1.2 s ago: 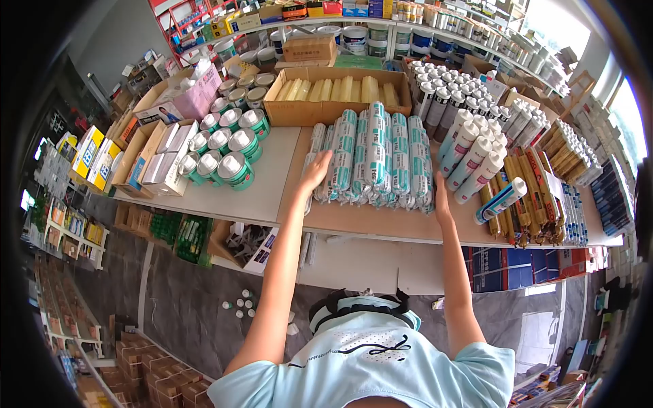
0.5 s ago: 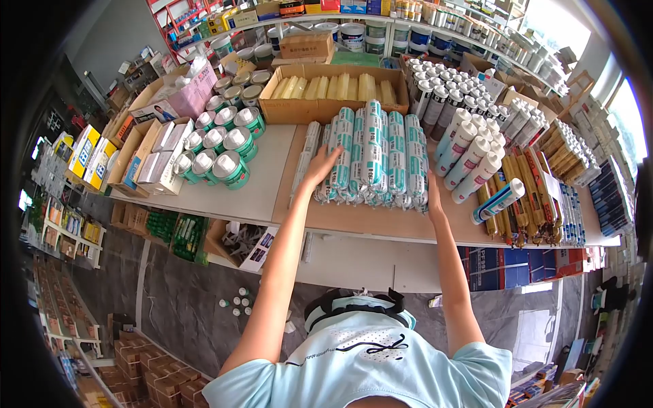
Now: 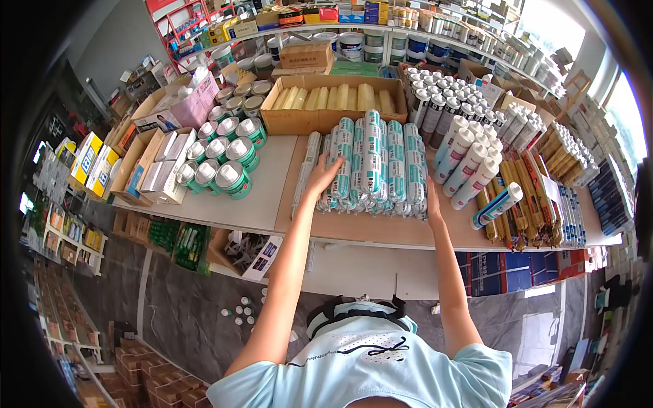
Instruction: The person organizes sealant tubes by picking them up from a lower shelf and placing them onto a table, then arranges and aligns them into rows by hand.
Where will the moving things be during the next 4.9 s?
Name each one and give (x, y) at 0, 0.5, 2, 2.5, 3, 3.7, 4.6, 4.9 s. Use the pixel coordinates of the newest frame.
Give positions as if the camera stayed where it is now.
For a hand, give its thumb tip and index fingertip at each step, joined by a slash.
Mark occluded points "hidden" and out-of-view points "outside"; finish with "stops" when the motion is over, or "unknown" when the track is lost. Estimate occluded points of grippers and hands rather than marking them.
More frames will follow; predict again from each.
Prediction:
left hand: (344, 158)/(327, 154) (320, 167)/(324, 162) (305, 172)/(306, 166) (307, 173)/(304, 167) (305, 176)/(299, 169) (307, 177)/(304, 170) (333, 157)/(309, 164) (336, 160)/(311, 163)
right hand: (429, 179)/(422, 178) (428, 180)/(423, 180) (430, 182)/(425, 181) (436, 187)/(428, 186) (438, 188)/(427, 187) stops

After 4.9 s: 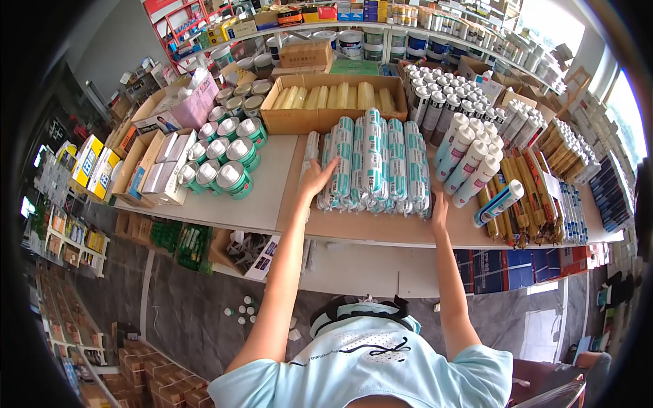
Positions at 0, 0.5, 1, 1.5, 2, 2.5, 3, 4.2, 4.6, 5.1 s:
left hand: (337, 159)/(312, 162) (349, 165)/(332, 160) (349, 163)/(330, 166) (331, 169)/(322, 169) (321, 185)/(320, 186) (323, 177)/(321, 179) (333, 170)/(321, 178) (331, 168)/(328, 169) (336, 167)/(323, 174) (337, 163)/(324, 174)
right hand: (439, 191)/(431, 187) (382, 166)/(389, 160) (373, 172)/(386, 165) (374, 172)/(386, 168) (368, 191)/(372, 183) (332, 203)/(325, 207) (327, 218)/(330, 215) (330, 162)/(340, 162) (335, 160)/(342, 162) (335, 160)/(341, 160)

